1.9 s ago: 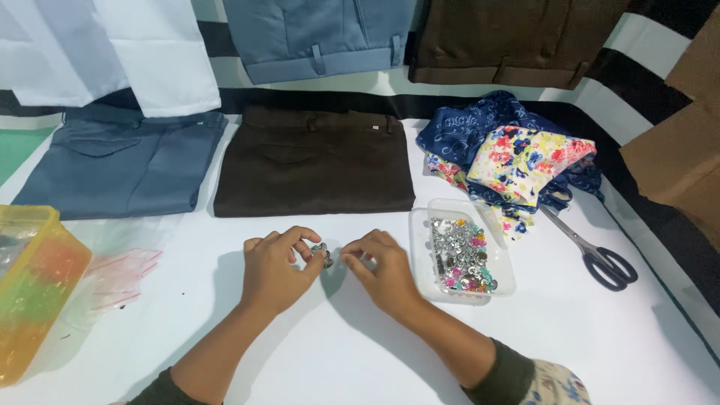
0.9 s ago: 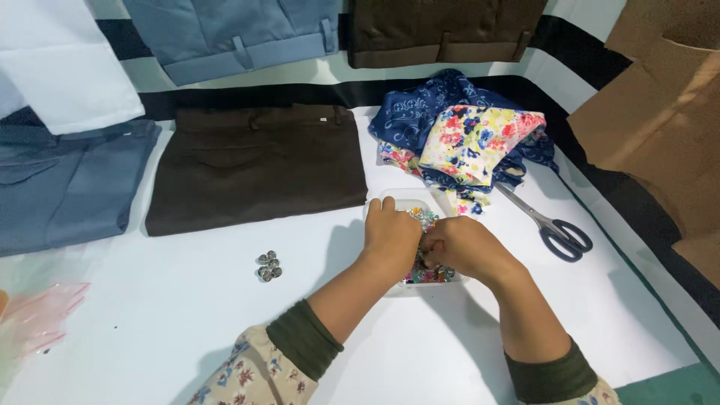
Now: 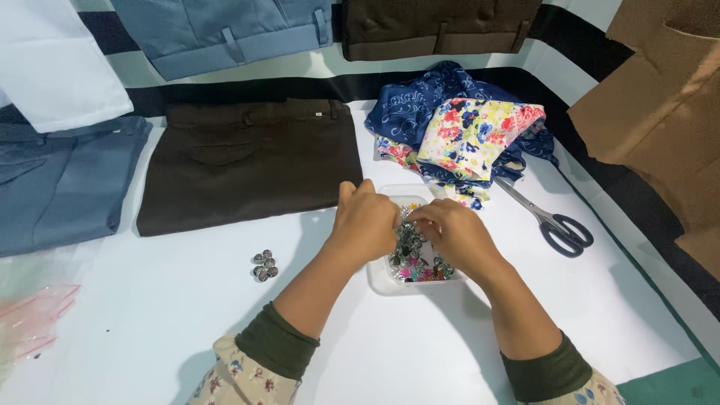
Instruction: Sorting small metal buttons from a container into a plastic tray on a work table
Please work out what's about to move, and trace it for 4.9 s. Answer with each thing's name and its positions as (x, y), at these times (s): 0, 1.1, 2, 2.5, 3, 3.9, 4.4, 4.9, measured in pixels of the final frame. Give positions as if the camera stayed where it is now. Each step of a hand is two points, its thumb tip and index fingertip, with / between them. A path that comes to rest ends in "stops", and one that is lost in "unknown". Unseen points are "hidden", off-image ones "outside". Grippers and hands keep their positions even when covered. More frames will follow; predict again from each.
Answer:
left hand: (391, 233)/(394, 232) (398, 225)/(405, 213) (408, 272)/(414, 266) (398, 250)/(408, 249) (402, 255)/(408, 252) (397, 240)/(402, 236) (401, 223)/(403, 221) (387, 217)/(396, 214)
right hand: (423, 225)/(412, 216) (424, 225)/(415, 221) (428, 272)/(427, 252) (427, 251)/(421, 245) (431, 238)/(425, 232) (424, 241)/(419, 236) (426, 214)/(423, 212) (424, 223)/(410, 212)

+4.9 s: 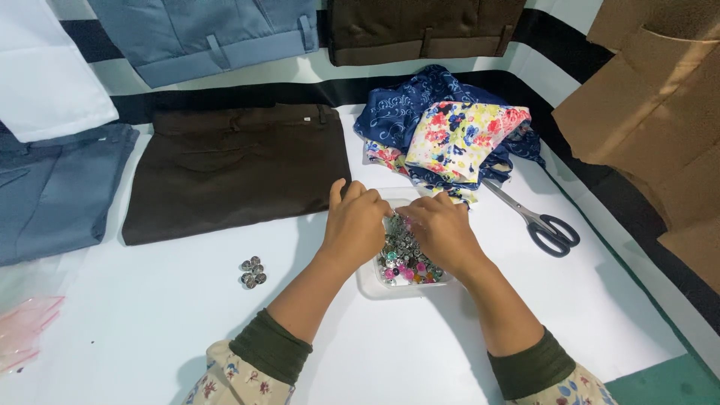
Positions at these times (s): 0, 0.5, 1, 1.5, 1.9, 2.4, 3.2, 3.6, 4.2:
left hand: (378, 221)/(387, 218) (375, 242)/(374, 242) (386, 247)/(398, 241) (390, 255)/(392, 250) (398, 278)/(395, 269) (380, 266)/(388, 263) (388, 256)/(392, 253) (382, 258)/(385, 251) (393, 242)/(390, 241)
right hand: (415, 226)/(400, 215) (412, 240)/(407, 235) (422, 247)/(421, 237) (424, 245)/(417, 237) (418, 284)/(412, 269) (437, 278)/(433, 277) (435, 255)/(429, 251) (429, 258)/(428, 254) (414, 236)/(413, 235)

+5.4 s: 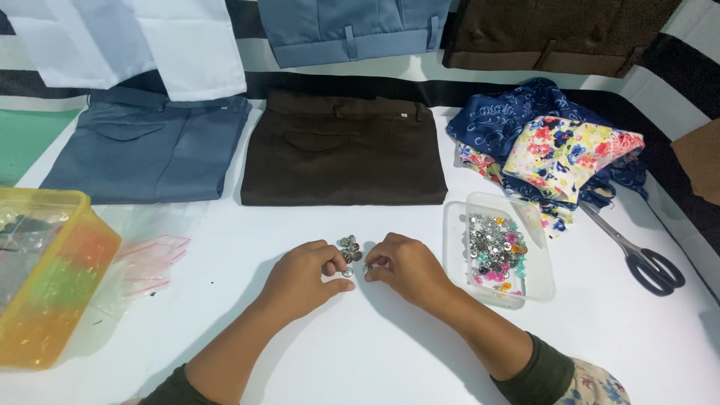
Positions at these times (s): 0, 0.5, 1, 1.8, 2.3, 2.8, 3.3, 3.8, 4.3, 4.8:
small clear zip bag: hidden hidden hidden hidden hidden (161, 257) (162, 267) (182, 246) (295, 223) (281, 231)
left hand: (345, 288)/(341, 276) (345, 276)/(346, 266) (343, 272)/(347, 267) (351, 272)/(351, 259) (308, 245)/(312, 226) (126, 264)/(143, 239) (150, 258)/(155, 248) (187, 249)/(180, 233) (298, 216)/(300, 209) (290, 223)/(287, 226)
right hand: (373, 274)/(370, 263) (370, 268)/(366, 265) (374, 254)/(375, 245) (365, 262)/(362, 256) (365, 255)/(366, 246) (207, 326)/(209, 329) (178, 252)/(160, 246) (195, 234)/(192, 233) (306, 210)/(303, 213) (302, 222)/(301, 218)

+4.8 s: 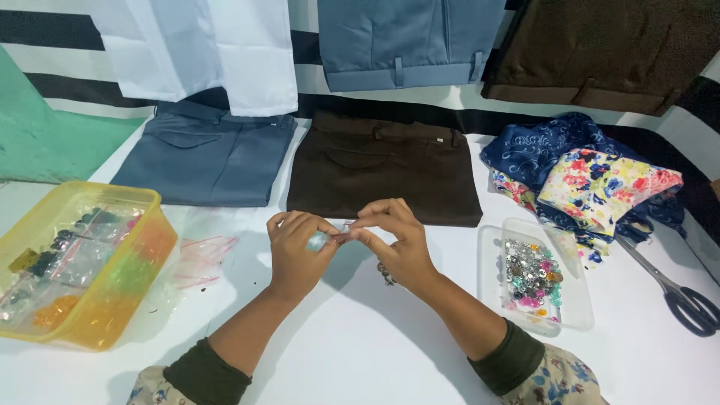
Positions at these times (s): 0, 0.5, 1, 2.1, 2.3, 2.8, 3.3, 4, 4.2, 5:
small clear zip bag: (332, 239) (345, 248) (352, 252) (342, 250) (342, 251) (347, 245) (341, 247) (348, 245) (346, 245) (340, 245)
left hand: (337, 233)/(336, 235) (343, 247)/(347, 241) (366, 269)/(362, 241) (368, 267)/(358, 240) (368, 266)/(357, 241) (369, 259)/(354, 232) (368, 261)/(354, 233) (368, 262)/(354, 232) (368, 260)/(353, 231) (363, 257)/(349, 229)
right hand: (354, 232)/(353, 227) (352, 247)/(353, 242) (356, 251)/(362, 240) (382, 253)/(380, 249) (380, 254)/(380, 252) (359, 234)/(361, 230) (386, 251)/(385, 248) (362, 239)/(359, 228) (366, 231)/(363, 222) (379, 261)/(378, 260)

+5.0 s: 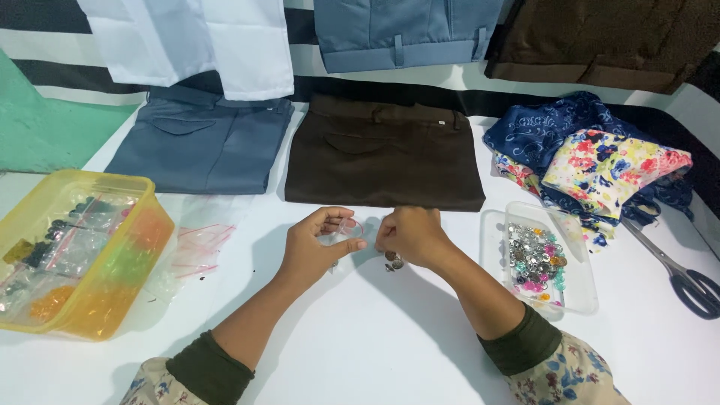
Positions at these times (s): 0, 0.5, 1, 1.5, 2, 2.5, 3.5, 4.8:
right hand: (382, 247)/(381, 247) (362, 217)/(364, 210) (399, 247)/(395, 242) (388, 224)/(385, 220) (390, 230)/(387, 228) (401, 249)/(398, 246) (392, 252)/(388, 249) (404, 262)/(398, 257)

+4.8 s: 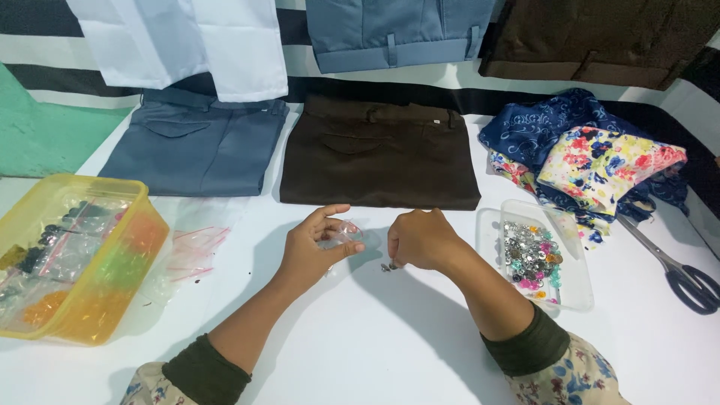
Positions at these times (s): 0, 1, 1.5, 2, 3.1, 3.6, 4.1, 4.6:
small clear zip bag: (342, 237) (341, 234) (340, 232) (347, 233) (356, 246) (311, 258) (177, 277) (24, 247)
small group of metal buttons: (389, 267) (389, 267) hidden hidden (355, 259) (307, 278) (192, 284) (39, 253)
left hand: (364, 250)/(350, 211) (363, 242)/(350, 211) (364, 240)/(352, 211) (365, 242)/(358, 214) (358, 232)/(358, 224) (307, 238)/(307, 233) (151, 266)/(141, 260) outside
right hand: (399, 262)/(394, 257) (385, 255)/(382, 250) (394, 254)/(393, 254) (364, 223)/(359, 216) (362, 232)/(352, 213) (306, 270)/(309, 261) (191, 266)/(200, 261) (57, 225)/(62, 194)

